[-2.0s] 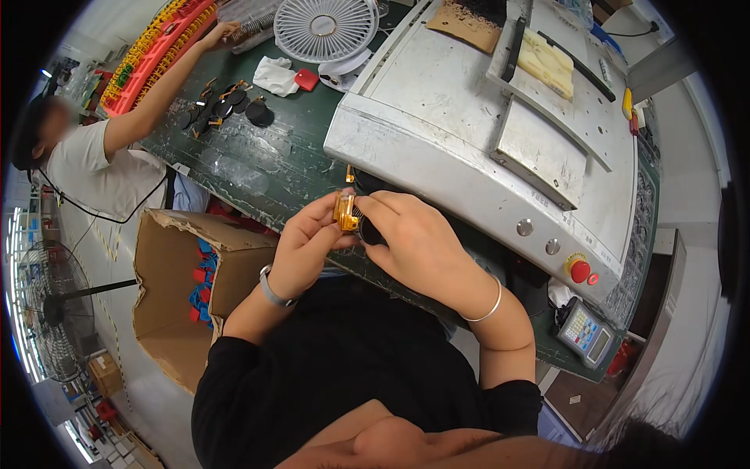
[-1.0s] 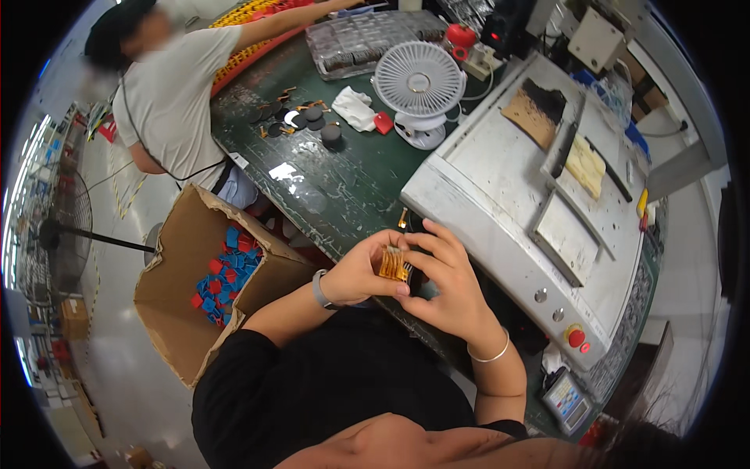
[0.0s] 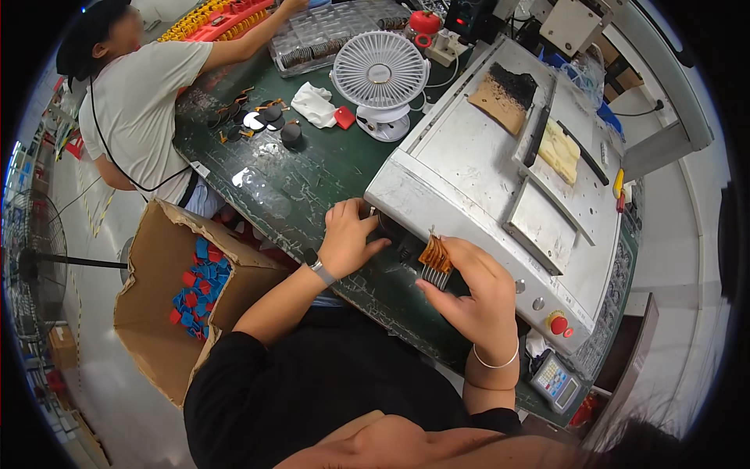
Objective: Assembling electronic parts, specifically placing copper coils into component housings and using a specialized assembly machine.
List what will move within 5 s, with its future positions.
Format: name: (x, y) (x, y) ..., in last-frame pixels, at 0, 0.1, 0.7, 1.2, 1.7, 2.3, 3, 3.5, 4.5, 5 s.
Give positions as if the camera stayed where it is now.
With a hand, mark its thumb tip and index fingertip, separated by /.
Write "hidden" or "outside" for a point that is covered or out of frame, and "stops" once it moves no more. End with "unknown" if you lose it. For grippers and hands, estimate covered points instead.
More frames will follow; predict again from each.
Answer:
stack of round black displays with orange flex cables: (436, 264) (435, 262) (372, 266) (374, 275) (393, 278) (370, 283) (313, 131) (324, 132) stops
small white desk fan: (380, 76) (380, 76) (380, 76) (380, 76) (380, 76) (380, 76) (380, 76) (380, 76) (380, 76) (372, 61)
left hand: (379, 242)/(374, 217) (373, 245)/(370, 220) (361, 278)/(370, 235) (357, 291)/(364, 223) (376, 289)/(386, 241) (378, 290)/(389, 242) (352, 266)/(337, 226) (350, 270)/(339, 238) (369, 65)/(327, 30) (381, 38)/(357, 31)
right hand: (428, 282)/(442, 243) (426, 281)/(440, 243) (378, 286)/(374, 252) (375, 292)/(373, 257) (380, 296)/(384, 258) (371, 297)/(368, 265) (316, 153)/(329, 140) (323, 148)/(341, 136) (440, 304)/(454, 276) (434, 304)/(441, 282)

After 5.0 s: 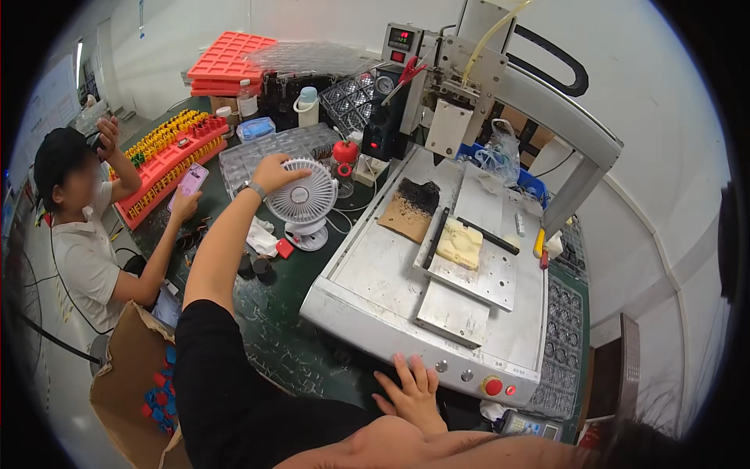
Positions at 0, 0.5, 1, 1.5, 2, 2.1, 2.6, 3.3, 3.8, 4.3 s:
small white desk fan: (301, 196) (284, 183) stops
left hand: (307, 174)/(289, 167) (286, 162)/(267, 155) (346, 150)/(337, 123) (435, 232)/(434, 217) (397, 216)/(404, 197) (397, 216)/(404, 197) (391, 214)/(394, 192) stops
right hand: (377, 396)/(378, 376) (373, 391)/(377, 374) (376, 388)/(378, 373) (416, 391)/(437, 368) (554, 365)/(559, 360) (538, 360)/(543, 353) (528, 333)/(532, 334) (534, 337)/(541, 345) (548, 345)/(553, 352) (559, 350)/(567, 355)

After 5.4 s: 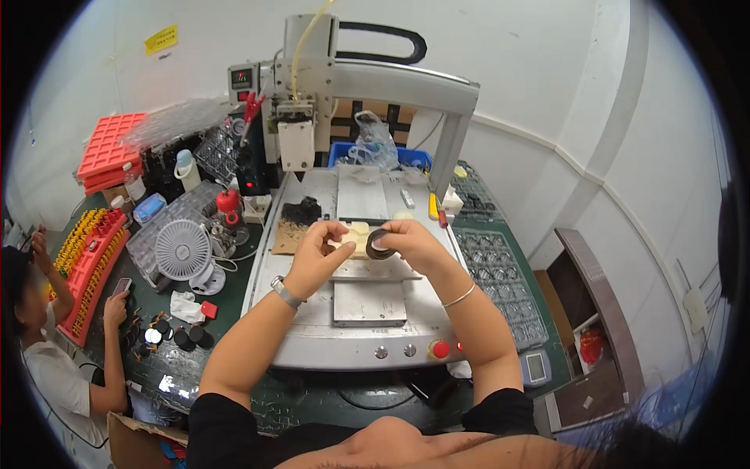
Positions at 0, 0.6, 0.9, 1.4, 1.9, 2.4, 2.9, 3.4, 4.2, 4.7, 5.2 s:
bunch of black ring housings: (380, 244) (362, 255) (350, 258) (342, 274) (346, 277) (343, 273) (345, 277) stops
left hand: (351, 247)/(345, 231) (365, 272)/(363, 234) (354, 251)/(357, 239) (362, 265)/(367, 244) (369, 274)/(351, 215) (367, 268)/(347, 214) (368, 271)/(347, 215) stops
right hand: (375, 242)/(372, 241) (364, 260)/(360, 257) (364, 265)/(356, 250) (364, 296)/(358, 233) (354, 300)/(349, 251) (353, 294)/(347, 248) (359, 297)/(356, 255) (350, 290)/(350, 254) (349, 293)/(347, 252) (341, 310)/(350, 257) (344, 304)/(351, 257)

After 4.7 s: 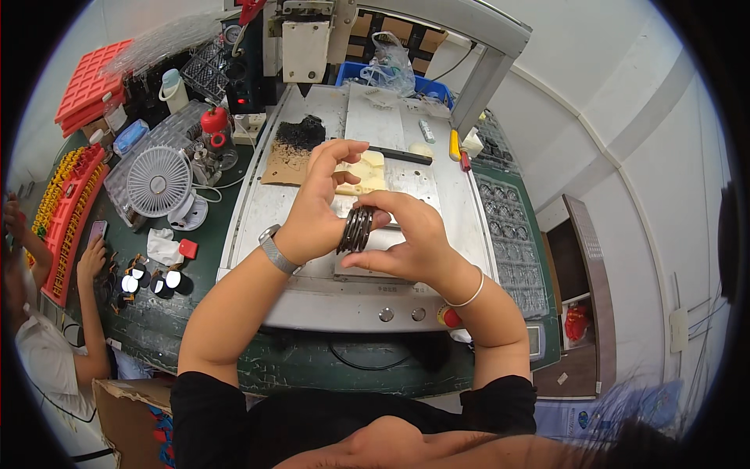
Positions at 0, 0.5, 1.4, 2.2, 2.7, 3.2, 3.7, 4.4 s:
bunch of black ring housings: (356, 230) (356, 228) (341, 229) (347, 229) (360, 221) (355, 230) (361, 247) (376, 226)
left hand: (385, 224)/(363, 147) (382, 225)/(359, 141) (364, 211)/(384, 203) (370, 215)/(394, 191) (379, 223)/(365, 138) (368, 212)/(369, 152) (370, 226)/(381, 169) (366, 230)/(383, 200)
right hand: (346, 269)/(364, 201) (350, 262)/(364, 202) (369, 231)/(362, 217) (355, 246)/(366, 206) (365, 219)/(353, 204) (359, 208)/(339, 235) (352, 226)/(331, 247) (353, 248)/(359, 193)

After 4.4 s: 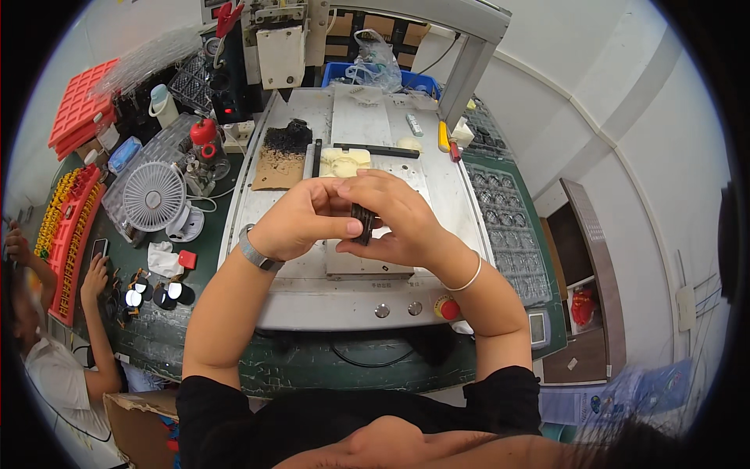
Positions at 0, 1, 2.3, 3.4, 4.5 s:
left hand: (352, 227)/(369, 197) (358, 249)/(376, 202) (359, 244)/(372, 209) (355, 227)/(374, 200) (355, 229)/(373, 205)

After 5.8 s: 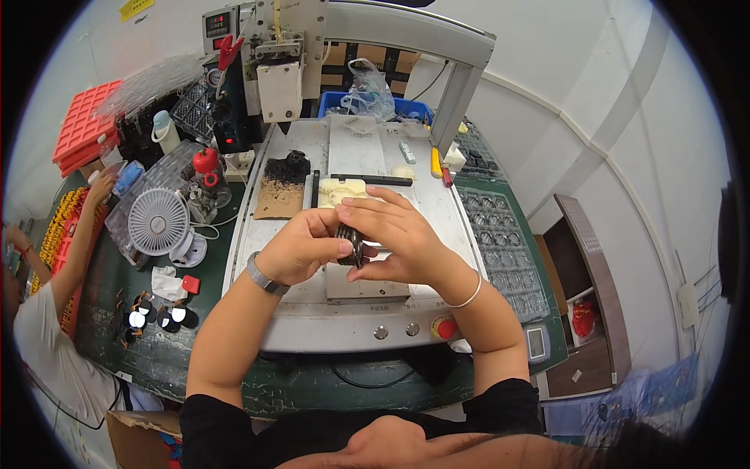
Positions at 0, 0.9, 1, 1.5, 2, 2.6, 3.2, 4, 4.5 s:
bunch of black ring housings: (350, 245) (358, 239) (359, 242) (366, 243) (364, 244) (361, 251) (377, 231) hidden hidden
left hand: (345, 249)/(366, 223) (358, 247)/(374, 220) (357, 249)/(374, 222) (349, 241)/(376, 207) (354, 253)/(375, 223) (355, 248)/(371, 227) (374, 243)/(388, 223) (370, 235)/(370, 221) (382, 231)/(384, 219)
right hand: (348, 282)/(343, 212) (352, 273)/(353, 208) (353, 274)/(351, 210) (357, 262)/(356, 220) (353, 267)/(353, 216) (350, 275)/(346, 223) (364, 254)/(356, 213) unknown

